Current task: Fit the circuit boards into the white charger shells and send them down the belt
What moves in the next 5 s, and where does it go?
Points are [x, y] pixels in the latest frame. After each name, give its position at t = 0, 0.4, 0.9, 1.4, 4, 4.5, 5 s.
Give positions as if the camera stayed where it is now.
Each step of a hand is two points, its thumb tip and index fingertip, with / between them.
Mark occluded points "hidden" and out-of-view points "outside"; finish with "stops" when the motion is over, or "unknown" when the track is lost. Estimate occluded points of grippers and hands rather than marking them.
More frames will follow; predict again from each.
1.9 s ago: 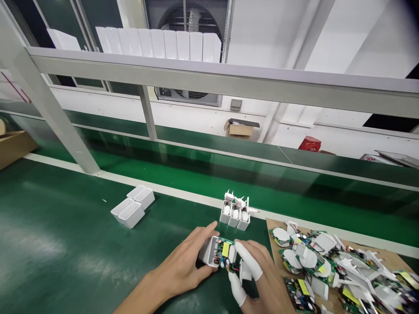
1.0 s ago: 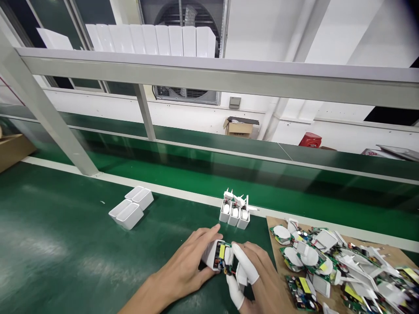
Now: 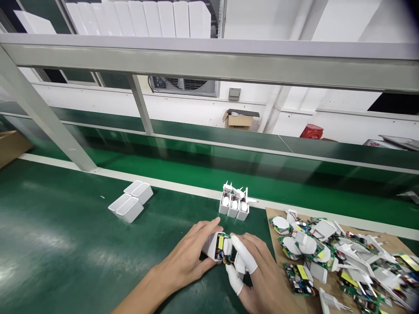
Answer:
white charger shell: [211, 247] [219, 241] [220, 244] [220, 248] hidden hidden hidden
circuit board with plug cap: [224, 247] [220, 242] [212, 242] [217, 239] hidden hidden hidden
bunch of assembled white chargers: [234, 205] [234, 205] [234, 205] [234, 205] [214, 177] [199, 167] [191, 165]
left hand: [216, 255]/[219, 219] [212, 254]/[218, 219] [217, 253]/[214, 214] [216, 249]/[218, 224] [227, 181]/[213, 158] [209, 171]/[197, 154] [131, 211]/[131, 216]
right hand: [242, 263]/[233, 238] [234, 267]/[228, 242] [229, 257]/[219, 246] [232, 258]/[221, 241] unknown

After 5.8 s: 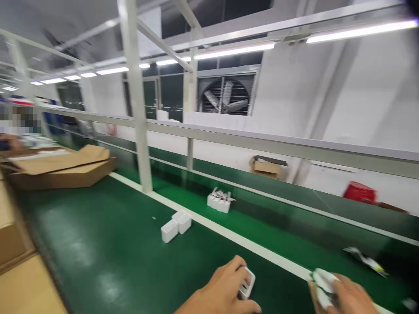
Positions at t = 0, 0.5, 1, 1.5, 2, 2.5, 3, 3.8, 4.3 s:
white charger shell: [246, 283] [247, 279] [248, 275] [257, 292] [255, 287] [256, 288] [257, 289] [268, 294] [268, 287]
circuit board with plug cap: hidden hidden [272, 309] [286, 289] [273, 293] [271, 294] [273, 293] [265, 289] [268, 281]

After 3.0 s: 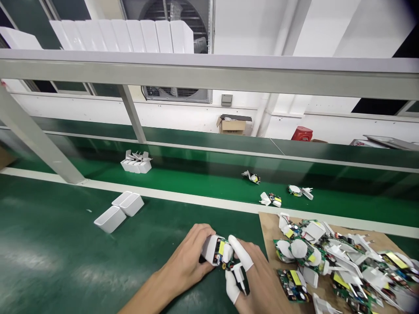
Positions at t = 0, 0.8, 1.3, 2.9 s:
white charger shell: [211, 249] [221, 251] [220, 245] [247, 229]
circuit board with plug cap: [223, 251] [217, 248] [220, 240] [249, 220]
circuit board with plug cap: [273, 200] [273, 200] [273, 200] [224, 190]
left hand: [211, 256]/[217, 239] [215, 253]/[221, 235] [216, 252]/[218, 228] [231, 203]/[226, 183]
right hand: [240, 269]/[233, 238] [228, 268]/[216, 248] [233, 257]/[221, 249] unknown

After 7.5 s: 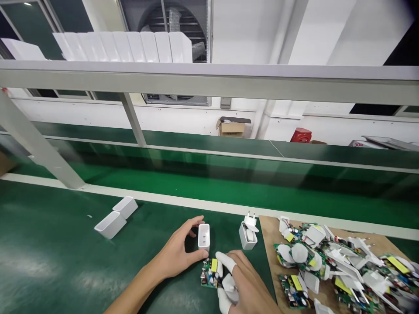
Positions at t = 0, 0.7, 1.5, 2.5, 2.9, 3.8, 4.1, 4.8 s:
circuit board with plug cap: [211, 273] [219, 252] [221, 252] [221, 259] [208, 252] [211, 247] [211, 243] hidden
white charger shell: [204, 237] [209, 250] [210, 250] [214, 256] [215, 257] [217, 254] [216, 253] [219, 258]
left hand: [204, 250]/[202, 219] [205, 258]/[213, 229] [207, 260]/[215, 231] [213, 270]/[220, 235] [211, 259]/[213, 224] [211, 257]/[208, 250] [214, 264]/[208, 237] [225, 274]/[218, 238]
right hand: [231, 290]/[216, 255] [239, 272]/[228, 248] [238, 270]/[230, 245] [232, 271]/[224, 249] [225, 271]/[212, 256] [227, 268]/[214, 253] [224, 267]/[218, 250] [226, 256]/[220, 254]

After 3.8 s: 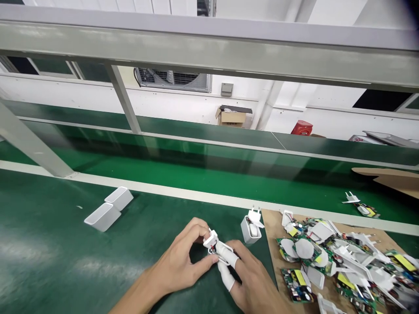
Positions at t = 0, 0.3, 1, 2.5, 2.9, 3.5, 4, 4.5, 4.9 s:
circuit board with plug cap: [213, 243] [213, 240] hidden hidden [229, 205] stops
white charger shell: [220, 251] [219, 249] [223, 253] hidden [227, 215] stops
white charger shell: [119, 198] [119, 198] [119, 198] [112, 205] [191, 230] [197, 237] [195, 236] [193, 238] [192, 239]
circuit board with plug cap: hidden hidden hidden hidden hidden [309, 242] [224, 277] stops
circuit board with plug cap: [365, 209] [365, 209] [365, 209] [365, 209] [365, 209] [365, 209] [365, 209] [270, 197] [353, 225]
left hand: [213, 254]/[210, 247] [217, 263]/[211, 234] [230, 275]/[223, 237] [123, 205]/[115, 191] [193, 241]/[198, 218] [198, 245]/[203, 222] [194, 244]/[200, 222] [218, 296]/[213, 257] [211, 267]/[220, 255]
right hand: [230, 265]/[217, 250] [227, 264]/[220, 247] [230, 255]/[222, 250] unknown

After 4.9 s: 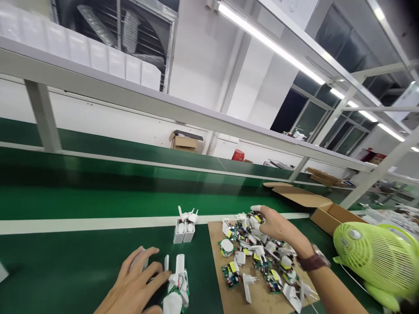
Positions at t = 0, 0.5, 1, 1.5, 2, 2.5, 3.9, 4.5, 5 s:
white charger shell: [141, 268] [139, 269] [139, 269] [134, 272] [133, 281] [146, 281] [158, 280] [161, 279] hidden
circuit board with plug cap: [174, 301] [212, 291] [192, 292] [188, 287] [178, 282] [176, 282] [173, 277] [175, 277] hidden
circuit board with plug cap: [179, 278] [200, 272] [239, 255] hidden hidden hidden hidden hidden hidden
left hand: [161, 296]/[172, 276] [182, 292]/[197, 281] [174, 300]/[179, 295] [141, 276]/[151, 248] [136, 308]/[147, 248] [140, 309]/[154, 246] [162, 291]/[168, 244] [164, 291]/[169, 244] outside/[174, 261]
right hand: [257, 223]/[255, 218] [228, 301]/[221, 276] [247, 269]/[241, 259] [197, 303]/[191, 299] [183, 295]/[177, 264] [192, 287]/[181, 263] [189, 285]/[184, 258] [188, 283]/[182, 256] unknown

